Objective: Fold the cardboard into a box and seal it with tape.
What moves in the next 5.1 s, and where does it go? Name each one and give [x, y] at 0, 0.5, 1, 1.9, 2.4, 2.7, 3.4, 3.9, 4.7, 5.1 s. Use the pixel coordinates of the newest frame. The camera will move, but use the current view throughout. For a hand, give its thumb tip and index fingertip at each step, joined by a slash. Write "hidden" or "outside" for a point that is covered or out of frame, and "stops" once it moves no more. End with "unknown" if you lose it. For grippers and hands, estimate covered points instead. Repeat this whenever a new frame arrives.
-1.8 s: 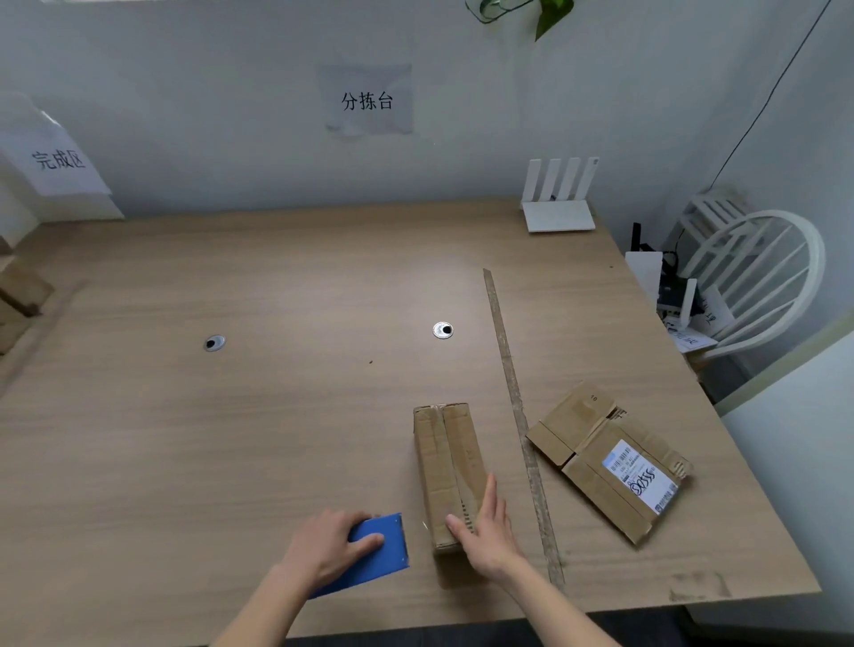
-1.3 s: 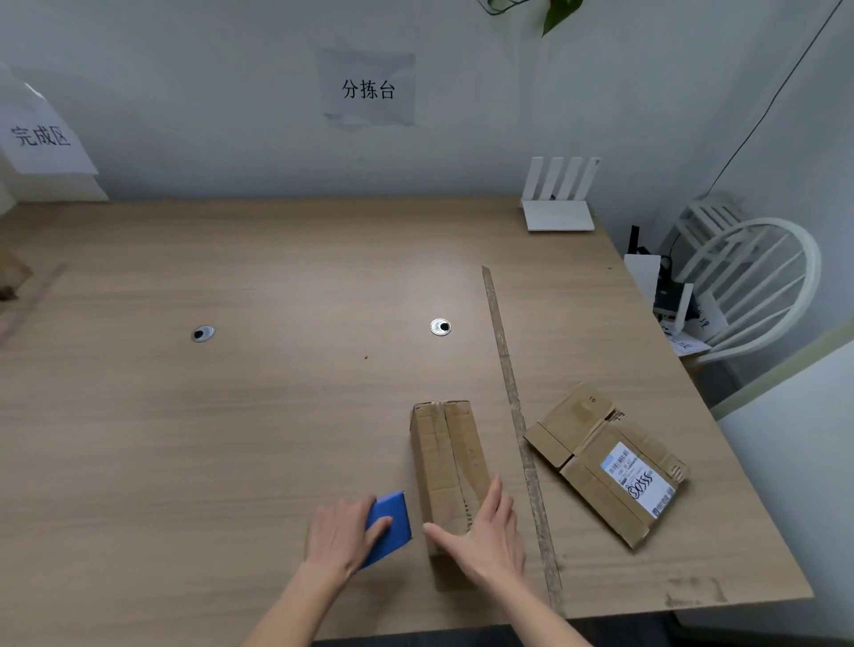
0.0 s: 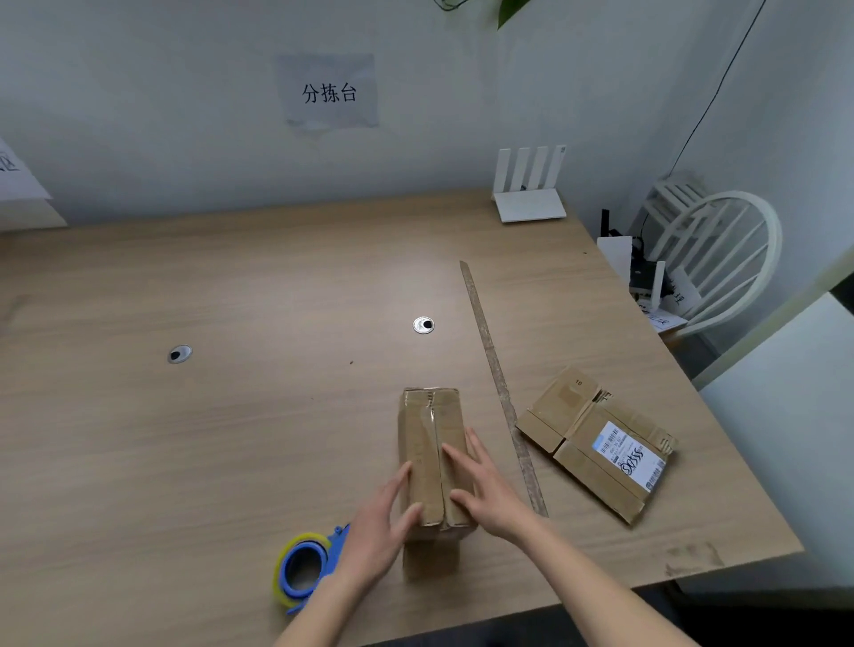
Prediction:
blue tape dispenser: [310, 568] [310, 568] [318, 562] [330, 549] [297, 497] [304, 491] [325, 479] [332, 480] [355, 480] [346, 472]
left hand: [422, 502]/[412, 461] [396, 503]/[381, 466] [361, 549]/[333, 506] [347, 545]/[346, 511] [321, 500]/[335, 446] [330, 503]/[342, 444] [350, 499]/[359, 443] [355, 492]/[371, 440] [364, 487]/[388, 444] [348, 521]/[373, 471]
right hand: [452, 493]/[445, 444] [438, 491]/[440, 450] [425, 525]/[430, 474] [415, 498]/[416, 460] [365, 461]/[353, 450] [372, 455]/[362, 448] [373, 435]/[369, 430] [391, 444]/[387, 451] [421, 459]/[415, 472] [378, 464]/[402, 462]

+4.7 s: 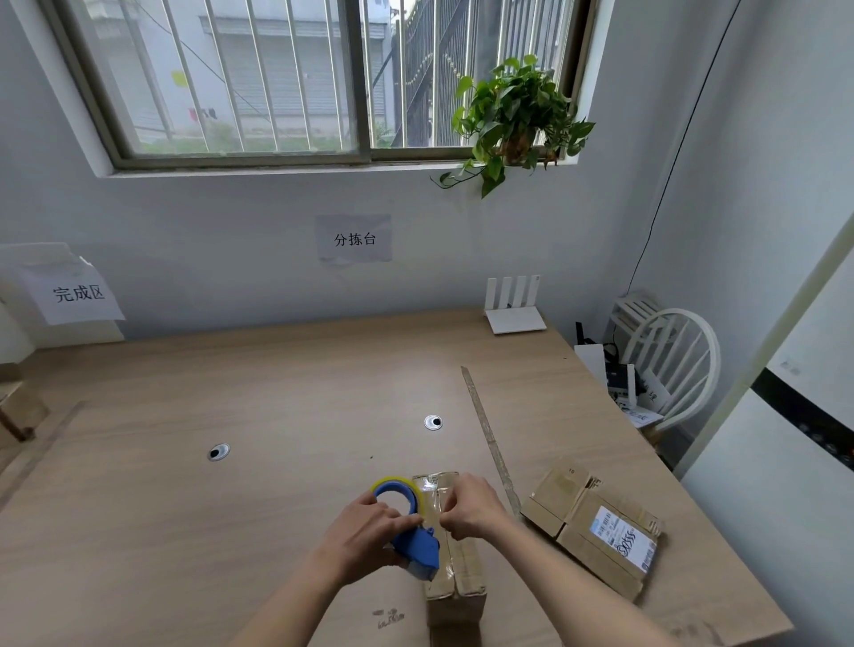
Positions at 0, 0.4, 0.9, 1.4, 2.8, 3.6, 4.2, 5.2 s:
blue tape dispenser: [407, 531] [399, 526] [392, 529] [386, 531] [390, 594] [374, 599] [393, 593] [349, 594]
left hand: [405, 549]/[422, 512] [393, 580]/[411, 536] [392, 553]/[400, 520] [389, 547]/[395, 506] [406, 583]/[395, 581] [390, 588]/[381, 588] [405, 581]/[384, 590] [436, 555]/[415, 536]
right hand: [449, 523]/[446, 532] [416, 528]/[432, 530] [419, 528]/[421, 532] [453, 529]/[458, 522] [484, 591]/[488, 577] [423, 575]/[486, 536] [415, 585]/[485, 537] [468, 545]/[484, 529]

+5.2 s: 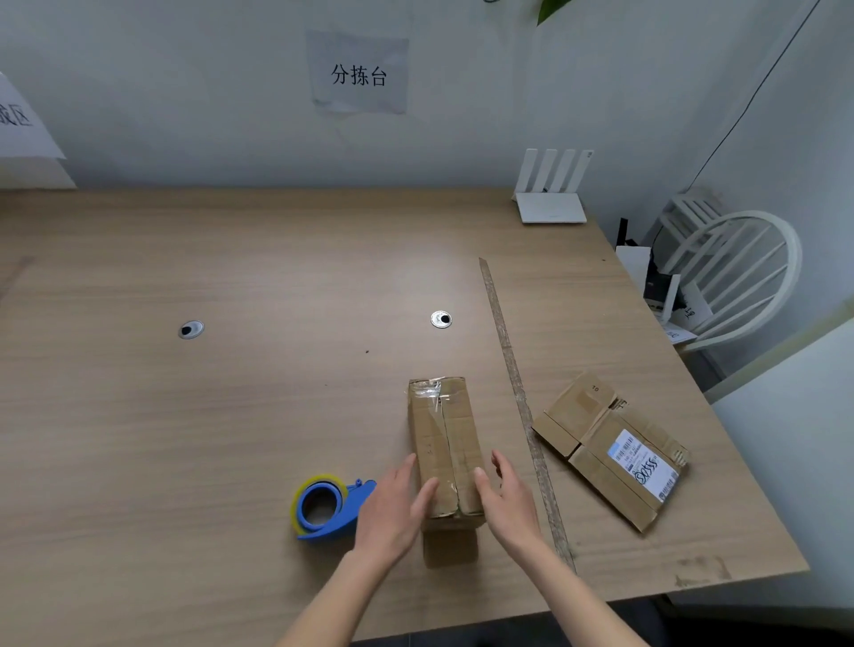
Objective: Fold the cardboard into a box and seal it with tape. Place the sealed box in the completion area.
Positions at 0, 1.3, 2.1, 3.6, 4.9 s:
long brown cardboard box: [446, 452] [420, 229] outside outside hidden
left hand: [436, 476]/[413, 449] [448, 235]/[359, 218] outside outside outside
right hand: [475, 467]/[494, 448] [536, 216]/[498, 208] outside outside outside

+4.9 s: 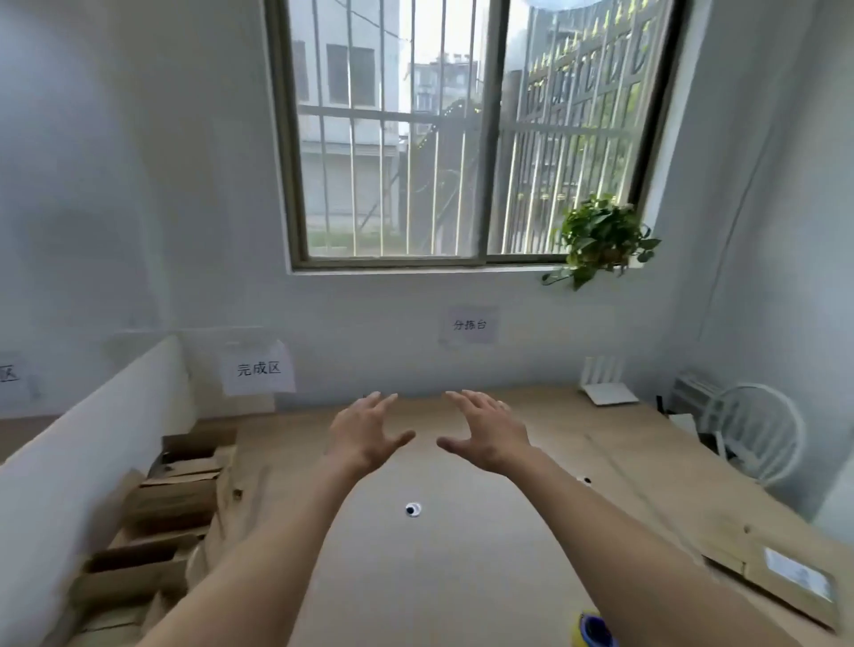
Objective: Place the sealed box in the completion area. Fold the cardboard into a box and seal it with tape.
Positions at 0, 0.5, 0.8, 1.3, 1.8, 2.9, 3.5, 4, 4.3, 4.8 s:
cardboard box with white label: [774, 567] [774, 567] [774, 567] [774, 567] [774, 567] [786, 539] [744, 584] [739, 588] [740, 592] [728, 592]
left hand: [414, 429]/[395, 389] [765, 451]/[722, 394] outside/[831, 391] outside [813, 484]/[774, 457] [788, 550]/[726, 500] [758, 625]/[713, 571] [729, 596]/[700, 566] [726, 595]/[705, 568] [705, 601]/[688, 572]
right hand: [438, 436]/[451, 387] [835, 478]/outside outside outside outside [790, 536]/[808, 501] [775, 586]/[758, 560] [757, 590]/[746, 571] [751, 594]/[746, 578] [739, 591]/[724, 565]

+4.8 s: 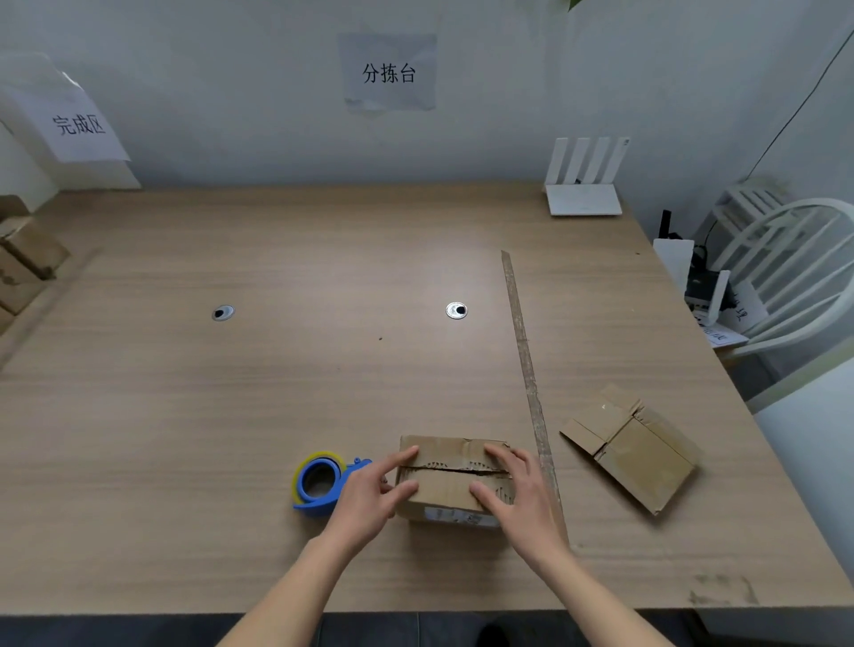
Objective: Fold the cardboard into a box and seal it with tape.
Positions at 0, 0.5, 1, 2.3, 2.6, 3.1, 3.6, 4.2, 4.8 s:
blue tape dispenser: [327, 483] [327, 483] [337, 483] [415, 467] [458, 486] [454, 486] [457, 492] [448, 489] [452, 482]
cardboard box with white label: [455, 480] [489, 496] [478, 490] [477, 501] [503, 518] [534, 504] [527, 503] [527, 503] [502, 501]
left hand: [416, 483]/[417, 446] [454, 506]/[453, 462] [393, 478]/[369, 442] [434, 461]/[427, 426] [501, 472]/[490, 449] [503, 466]/[495, 448] [497, 482]/[502, 458] [487, 475]/[470, 463] [487, 466]/[471, 450]
right hand: [471, 483]/[487, 446] [507, 507]/[517, 461] [492, 496]/[509, 457] [505, 508]/[512, 457] [521, 490]/[502, 466] [516, 472]/[495, 485] [504, 480]/[489, 458] [544, 502]/[541, 503] [517, 494]/[540, 474]

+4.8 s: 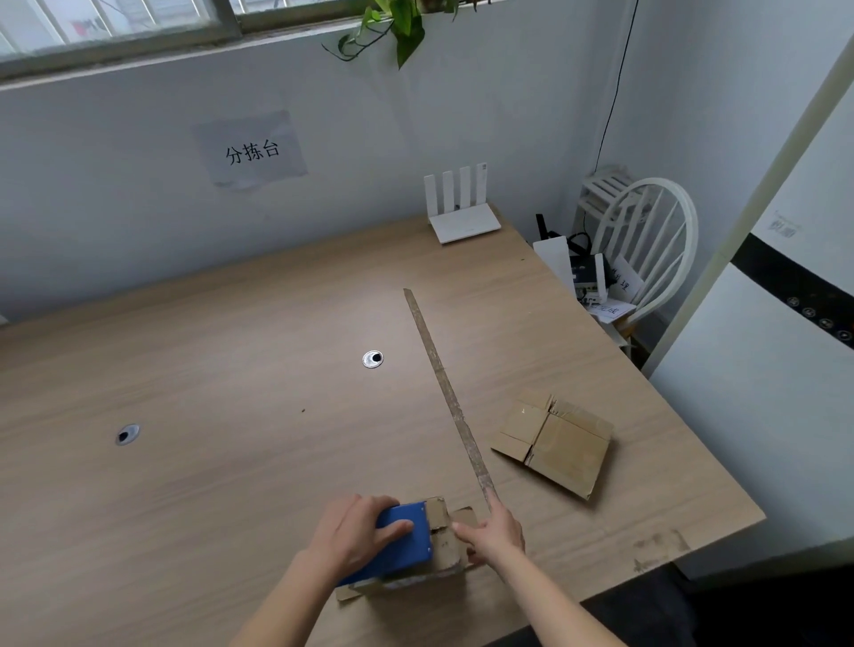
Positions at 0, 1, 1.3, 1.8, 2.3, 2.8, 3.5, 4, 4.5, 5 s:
blue tape dispenser: [388, 542] [274, 601] [283, 601] [282, 574] [261, 582] [261, 582] [265, 575] [269, 541] [209, 523] [246, 629]
cardboard box with white label: [430, 547] [387, 556] [385, 557] [389, 550] [390, 546] [374, 546] [359, 546] [351, 553] stops
left hand: [411, 516]/[399, 503] [304, 569]/[303, 556] [312, 570]/[305, 562] [292, 574]/[286, 530] [356, 527]/[349, 509] [379, 540]/[366, 504] [304, 575]/[264, 547] [276, 564]/[277, 519] [216, 528]/[224, 469] [280, 593]/[286, 565]
right hand: [456, 528]/[475, 499] [425, 528]/[441, 511] [423, 529]/[439, 513] [427, 524]/[446, 485] [425, 536]/[437, 520] [387, 566]/[423, 561] [388, 558]/[393, 521] [353, 520]/[345, 493] [275, 480]/[272, 484] [427, 561]/[429, 570]

